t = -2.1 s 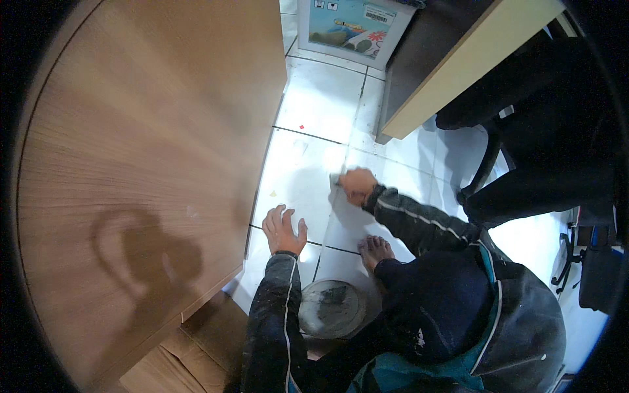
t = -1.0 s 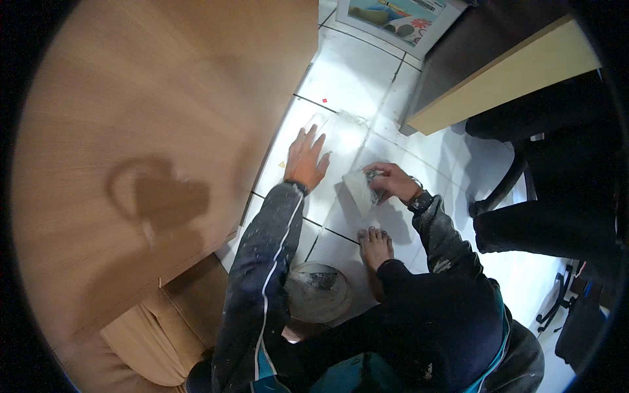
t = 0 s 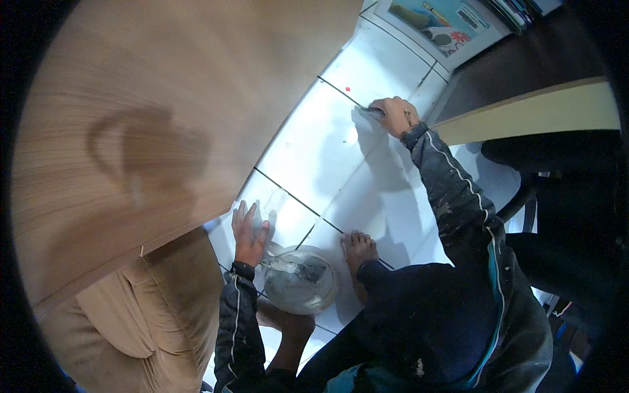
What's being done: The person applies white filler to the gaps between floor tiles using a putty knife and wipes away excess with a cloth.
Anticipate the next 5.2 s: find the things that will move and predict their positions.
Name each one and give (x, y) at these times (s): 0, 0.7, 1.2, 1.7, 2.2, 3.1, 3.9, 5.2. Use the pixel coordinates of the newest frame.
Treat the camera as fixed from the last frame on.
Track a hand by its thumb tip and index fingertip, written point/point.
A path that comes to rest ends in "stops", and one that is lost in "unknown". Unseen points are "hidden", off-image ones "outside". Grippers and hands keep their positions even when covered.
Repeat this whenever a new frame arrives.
flat grey filler scraper: (372, 111) (349, 97) (378, 134) (341, 132) (355, 111) (347, 84) (339, 106) (369, 106)
right hand: (381, 115)/(372, 111) (365, 101)/(349, 96) (391, 139)/(375, 132) (358, 137)/(345, 126) (367, 125)/(359, 115) (364, 87)/(349, 80) (346, 120)/(336, 111) (391, 108)/(375, 101)

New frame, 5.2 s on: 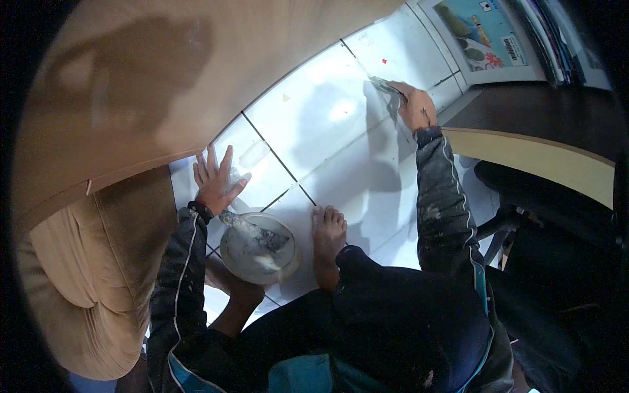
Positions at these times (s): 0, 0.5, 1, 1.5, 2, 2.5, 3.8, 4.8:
flat grey filler scraper: (384, 86) (373, 71) (393, 88) (389, 95) (387, 85) (387, 103) (379, 100) (308, 191)
right hand: (405, 97)/(391, 83) (397, 73)/(378, 63) (405, 97)/(389, 86) (393, 106)/(390, 90) (407, 89)/(390, 80) (401, 119)/(393, 105) (394, 110)/(384, 97) (304, 206)/(289, 192)

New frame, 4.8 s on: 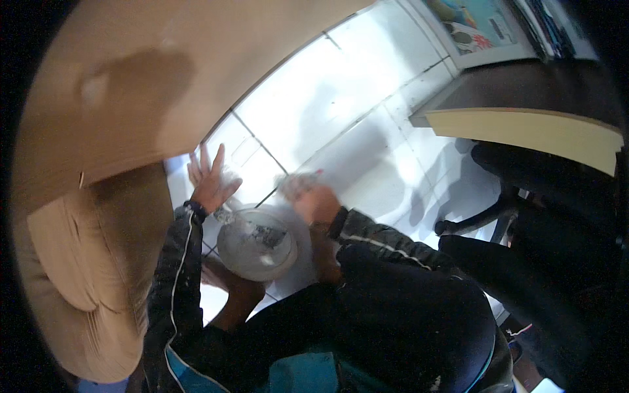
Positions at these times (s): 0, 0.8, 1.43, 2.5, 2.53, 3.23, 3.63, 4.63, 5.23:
flat grey filler scraper: (298, 186) (298, 163) (394, 127) (395, 149) (396, 148) (363, 113) (352, 123) (332, 125) (371, 101)
right hand: (296, 200)/(279, 188) (308, 166)/(302, 150) (387, 144)/(390, 126) (398, 171)/(391, 154) (396, 165)/(391, 148) (377, 130)/(370, 111) (362, 146)/(354, 124) (345, 142)/(338, 129) (380, 119)/(374, 102)

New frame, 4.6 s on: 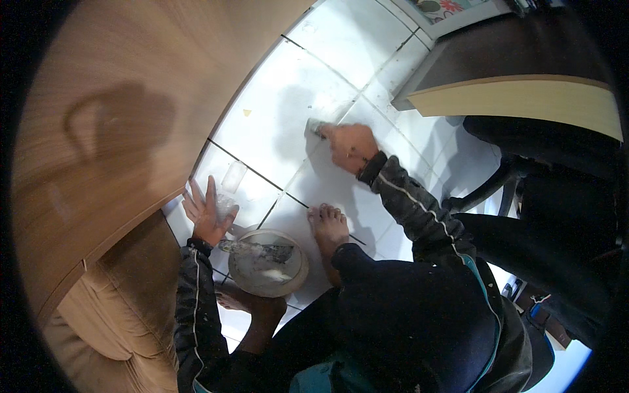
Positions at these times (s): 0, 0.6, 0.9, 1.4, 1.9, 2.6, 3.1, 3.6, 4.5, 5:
flat grey filler scraper: (317, 129) (352, 95) (328, 132) (298, 170) (330, 94) (289, 173) (291, 178) (287, 196) (257, 274) (263, 280)
right hand: (335, 144)/(325, 131) (366, 112)/(357, 95) (348, 138)/(335, 125) (312, 179)/(297, 160) (340, 111)/(334, 98) (295, 171)/(290, 156) (303, 164)/(292, 150) (296, 178)/(284, 164) (269, 273)/(252, 269) (260, 187)/(249, 185)

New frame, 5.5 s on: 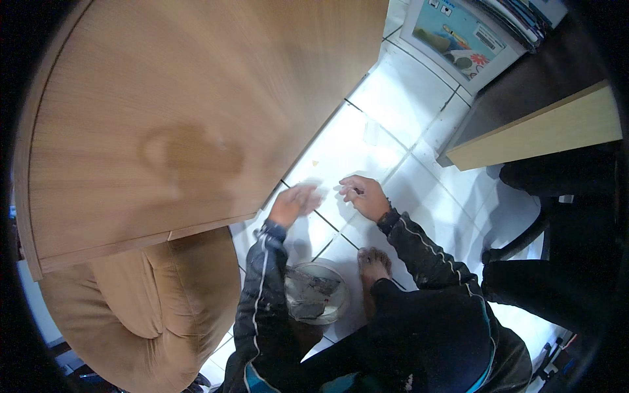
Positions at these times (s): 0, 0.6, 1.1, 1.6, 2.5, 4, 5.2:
wooden drawer cabinet: (192, 118) (189, 130) (185, 127) (187, 111) (273, 58) (322, 57) (387, 80)
left hand: (305, 190)/(311, 186) (254, 226)/(250, 222) (205, 195)/(212, 187) (209, 194)/(217, 186) (234, 171)/(245, 165) (206, 132)/(223, 122) (217, 115)/(231, 105)
right hand: (347, 187)/(340, 182) (359, 124)/(353, 124) (347, 104)/(312, 109) (363, 106)/(328, 106) (387, 119)/(351, 114) (389, 139)/(370, 131) (393, 177)/(391, 167)

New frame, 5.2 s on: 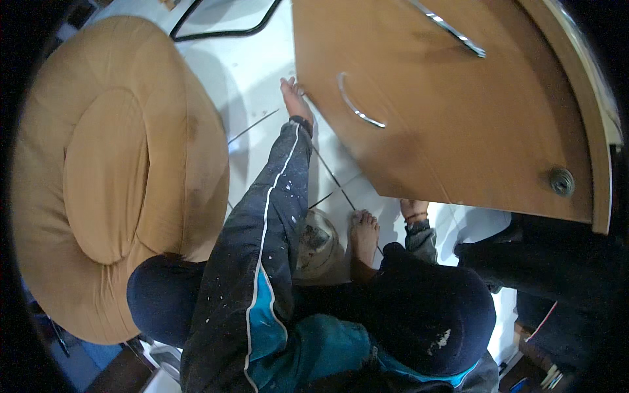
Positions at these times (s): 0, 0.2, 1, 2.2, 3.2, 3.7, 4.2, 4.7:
flat grey filler scraper: hidden hidden hidden hidden hidden (355, 219) (355, 219) (356, 273)
round bowl of white filler: (314, 243) (314, 243) (314, 243) (314, 234) (360, 209) (390, 260) (395, 318) (398, 326)
left hand: (279, 82)/(288, 78) (280, 88)/(284, 89) (323, 115)/(325, 110) (303, 127)/(303, 128) (362, 184)/(359, 182) (387, 214)/(386, 210) (395, 271)/(390, 270) (398, 281)/(390, 280)
right hand: (413, 180)/(412, 172) (394, 205)/(391, 202) (372, 183)/(370, 180) (328, 214)/(317, 203) (396, 212)/(407, 217) (407, 313)/(419, 306) (354, 353)/(360, 350) (371, 314)/(386, 309)

